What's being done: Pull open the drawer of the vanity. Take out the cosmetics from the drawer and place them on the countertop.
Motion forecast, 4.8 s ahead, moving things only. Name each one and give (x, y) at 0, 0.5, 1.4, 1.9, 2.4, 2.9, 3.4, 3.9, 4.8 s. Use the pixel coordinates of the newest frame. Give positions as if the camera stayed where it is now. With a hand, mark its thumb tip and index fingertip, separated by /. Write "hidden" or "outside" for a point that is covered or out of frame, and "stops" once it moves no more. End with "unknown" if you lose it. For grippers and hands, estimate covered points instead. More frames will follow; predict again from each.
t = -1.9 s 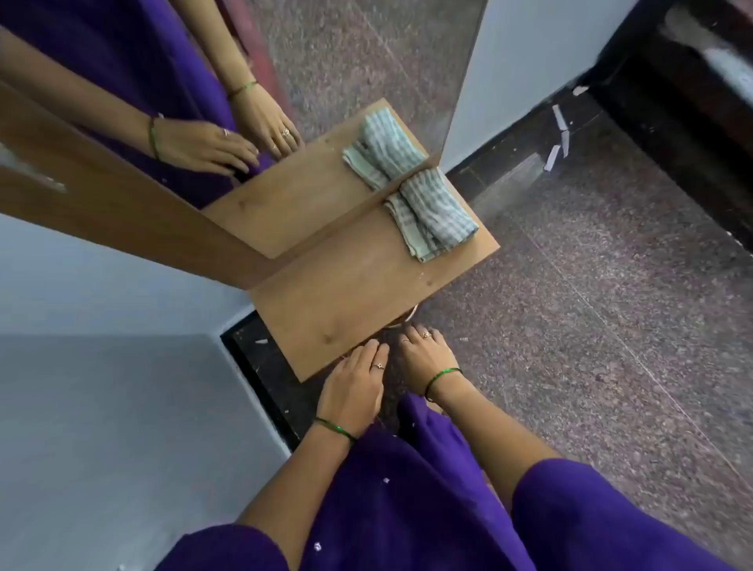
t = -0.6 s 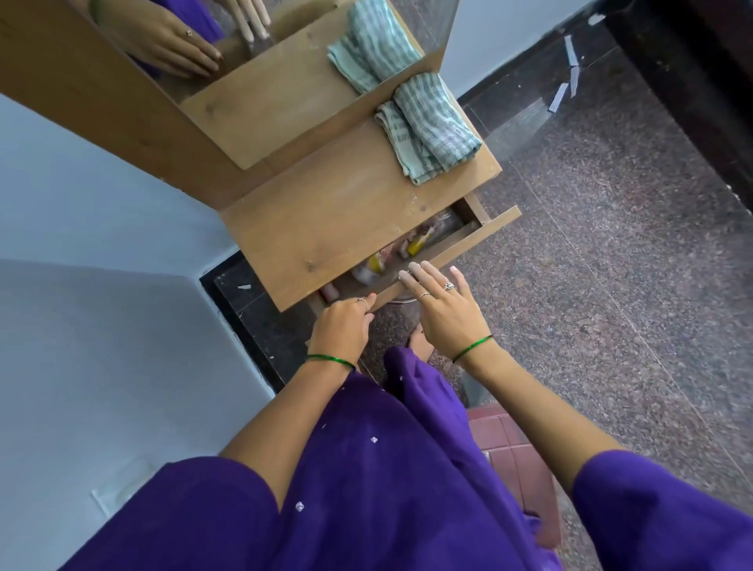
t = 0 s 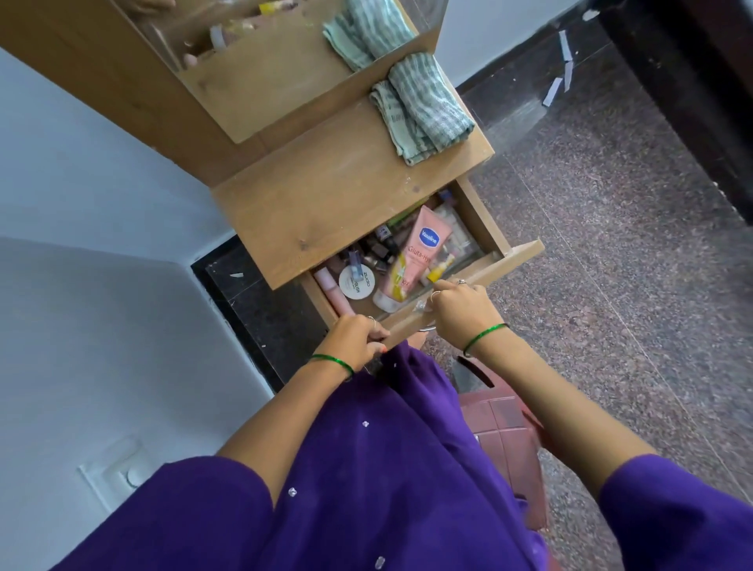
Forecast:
wooden vanity drawer: (406, 268) (416, 282) (415, 291) (416, 293) (412, 302) (414, 311) stops
pink Vaseline lotion tube: (414, 257) (414, 257) (414, 257) (410, 302) (416, 364) (407, 358) (281, 265) (225, 193) (212, 158)
pink bottle with white cap: (334, 293) (334, 293) (334, 293) (334, 293) (334, 293) (334, 293) (334, 293) (334, 293) (348, 370)
left hand: (382, 348)/(387, 332) (404, 382)/(404, 365) (423, 381)/(413, 374) (423, 378)/(416, 363) (421, 378)/(413, 371) (394, 316)/(370, 310) (319, 239)/(304, 229) (266, 189)/(240, 179) (268, 190)/(219, 168)
right hand: (438, 307)/(428, 305) (449, 331)/(454, 338) (444, 275)/(486, 246) (427, 266)/(464, 233) (428, 281)/(432, 268) (430, 255)/(430, 259) (352, 247)/(364, 218) (349, 328)/(366, 325) (375, 345)/(380, 345)

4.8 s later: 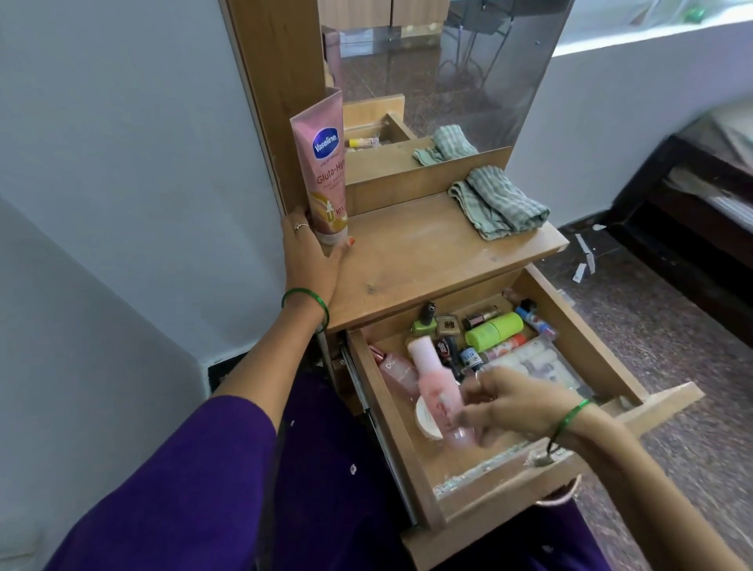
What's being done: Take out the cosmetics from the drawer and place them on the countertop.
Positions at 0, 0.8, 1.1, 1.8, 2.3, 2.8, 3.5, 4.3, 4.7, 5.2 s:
pink bottle with white cap: (440, 392) (376, 198) (364, 190) stops
translucent pink perfume bottle: (397, 370) (397, 370) (397, 370) (397, 370) (407, 379) (409, 377) (403, 312) (297, 226) (300, 212) (300, 214)
small blue spray bottle: (442, 385) (442, 385) (442, 385) (442, 398) (451, 394) (474, 374) (469, 298) (400, 214) (383, 201) (378, 200)
left hand: (352, 233)/(313, 208) (342, 230)/(309, 211) (341, 228)/(304, 207) (361, 238)/(315, 212) (403, 357)/(408, 348) (395, 370)/(402, 351) (418, 325)/(396, 294) (312, 224)/(293, 208) (318, 233)/(291, 204) (317, 236)/(280, 213)
right hand: (449, 424)/(454, 427) (371, 226)/(385, 217) (361, 223)/(373, 214) (432, 393)/(445, 369) (448, 401)/(454, 361) (477, 398)/(471, 361) (460, 320)/(465, 298) (391, 231)/(399, 208) (384, 225)/(389, 210) (448, 244)/(449, 235)

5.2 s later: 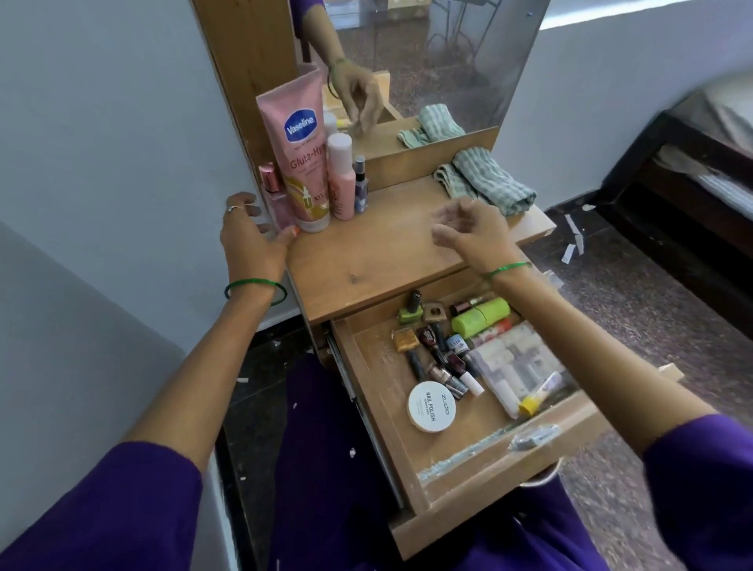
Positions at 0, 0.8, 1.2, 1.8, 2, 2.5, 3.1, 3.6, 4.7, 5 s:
clear plastic box: (520, 367) (520, 367) (541, 379) (542, 380) (540, 379) (514, 367) (449, 246) (439, 207) (430, 205) (430, 205)
yellow and pink lip balm: (539, 396) (539, 396) (539, 396) (551, 391) (558, 387) (544, 360) (490, 215) (477, 182) (388, 206) (373, 204)
left hand: (298, 225)/(258, 201) (511, 396)/(504, 393) (505, 396)/(510, 394) (518, 385)/(501, 381) (510, 378)/(498, 371) (465, 363)/(462, 360) (433, 260)/(424, 256) (435, 240)/(402, 226) (351, 254)/(341, 241) (344, 254)/(337, 250)
right hand: (433, 231)/(434, 222) (559, 359)/(557, 357) (558, 373)/(537, 357) (542, 363)/(545, 378) (528, 364)/(542, 377) (539, 368)/(526, 352) (483, 229)/(488, 226) (469, 198)/(474, 197) (382, 213)/(390, 203) (372, 209)/(382, 200)

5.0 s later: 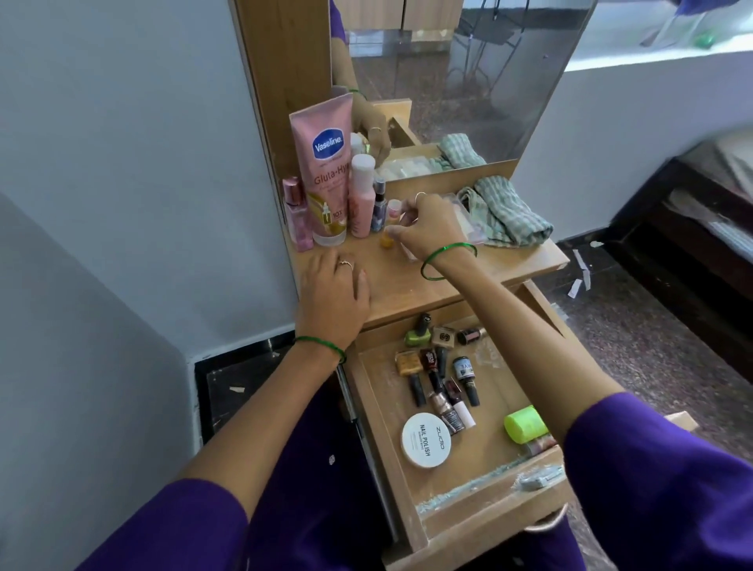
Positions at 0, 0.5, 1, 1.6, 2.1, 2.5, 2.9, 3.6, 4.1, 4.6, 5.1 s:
round white jar: (426, 440) (426, 440) (426, 440) (426, 440) (426, 441) (475, 380) (475, 228) (449, 215) stops
mustard yellow nail polish: (411, 371) (411, 371) (411, 371) (411, 371) (411, 371) (415, 392) hidden hidden (422, 338) (335, 272) (306, 256)
glittery bronze nail polish: (446, 412) (446, 412) (446, 412) (446, 412) (446, 412) (446, 412) (446, 412) (446, 412) (446, 412) (439, 410) (449, 382)
left hand: (357, 271)/(350, 267) (359, 274)/(353, 271) (359, 275)/(353, 272) (358, 275)/(352, 262) (357, 273)/(354, 248) (422, 374)/(434, 379) (423, 384)/(442, 383) (426, 375)/(434, 379) (420, 333)/(437, 312) (331, 263)/(332, 231) (300, 246)/(303, 216)
right hand: (388, 229)/(400, 221) (388, 233)/(392, 216) (389, 231)/(396, 220) (462, 306)/(471, 305) (435, 466)/(417, 409) (469, 414)/(462, 347) (464, 251)/(482, 210) (484, 256)/(491, 250) (453, 404)/(456, 390) (438, 414)/(443, 403) (437, 387)/(441, 383)

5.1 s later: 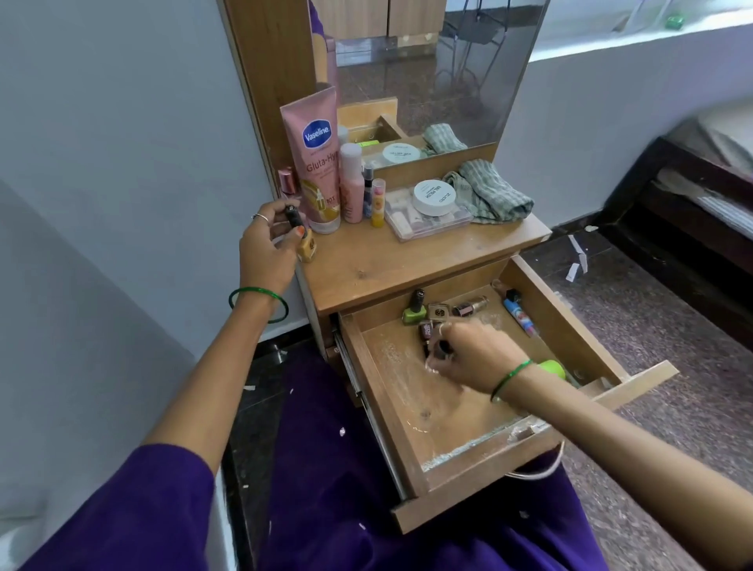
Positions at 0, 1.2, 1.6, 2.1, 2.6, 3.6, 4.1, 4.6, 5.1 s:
mustard yellow nail polish: (302, 239) (307, 223) stops
glittery bronze nail polish: (441, 346) (325, 216) stops
dark nail polish with black cap: (426, 337) (426, 337) (426, 337) (426, 337) (432, 349) (364, 243) (350, 245) (352, 237) (350, 225)
blue-grey nail polish with black cap: (462, 344) (462, 344) (462, 344) (462, 344) (461, 340) (424, 251) (387, 247) (383, 241) (366, 219)
left hand: (297, 230)/(298, 202) (311, 229)/(298, 224) (332, 256)/(311, 236) (421, 311)/(431, 307) (420, 344)/(429, 341) (370, 236)/(357, 223) (354, 237)/(340, 226) (356, 250)/(345, 251) (347, 232)/(345, 244)
right hand: (431, 353)/(435, 350) (329, 236)/(336, 214) (385, 265)/(389, 249) (476, 347)/(482, 338) (462, 350)/(467, 317) (426, 245)/(420, 242) (388, 239)/(381, 232) (383, 255)/(399, 252) (378, 244)/(372, 238)

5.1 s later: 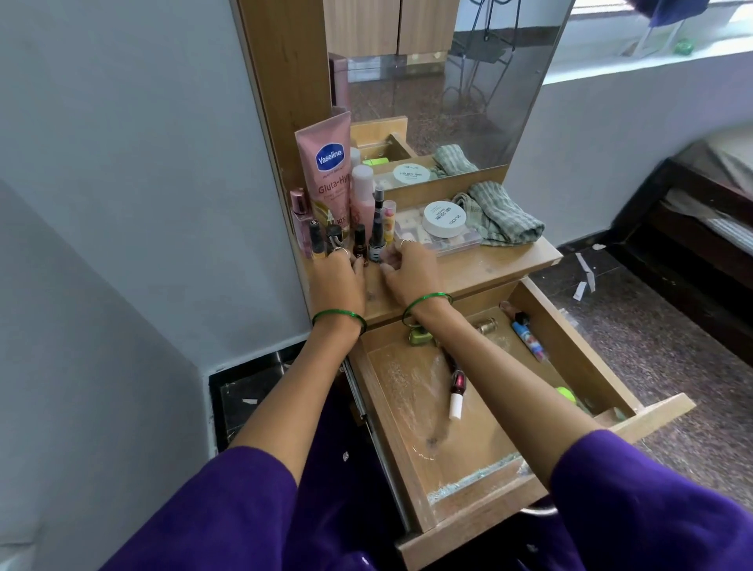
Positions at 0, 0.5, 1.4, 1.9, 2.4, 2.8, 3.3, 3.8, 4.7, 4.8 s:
green nail polish: (420, 336) (420, 336) (428, 327) (424, 328) (420, 329) (319, 280) (336, 275) (332, 272) stops
maroon nail polish with white cap: (456, 394) (456, 394) (457, 399) (472, 393) (478, 320) (389, 277) (359, 259) (354, 255) stops
left hand: (357, 253)/(355, 264) (358, 254)/(360, 258) (431, 329)/(417, 321) (437, 314)/(421, 320) (425, 308)/(405, 322) (316, 255)/(306, 260) (339, 245)/(320, 248) (341, 289)/(321, 277) (437, 337)/(438, 321) (445, 348)/(457, 331)
right hand: (388, 265)/(382, 258) (391, 268)/(383, 259) (472, 384)/(455, 380) (470, 399)/(487, 393) (471, 330)/(487, 323) (382, 291)/(387, 274) (355, 269)/(361, 263) (360, 275)/(369, 267) (544, 395)/(526, 371) (551, 405)/(533, 379)

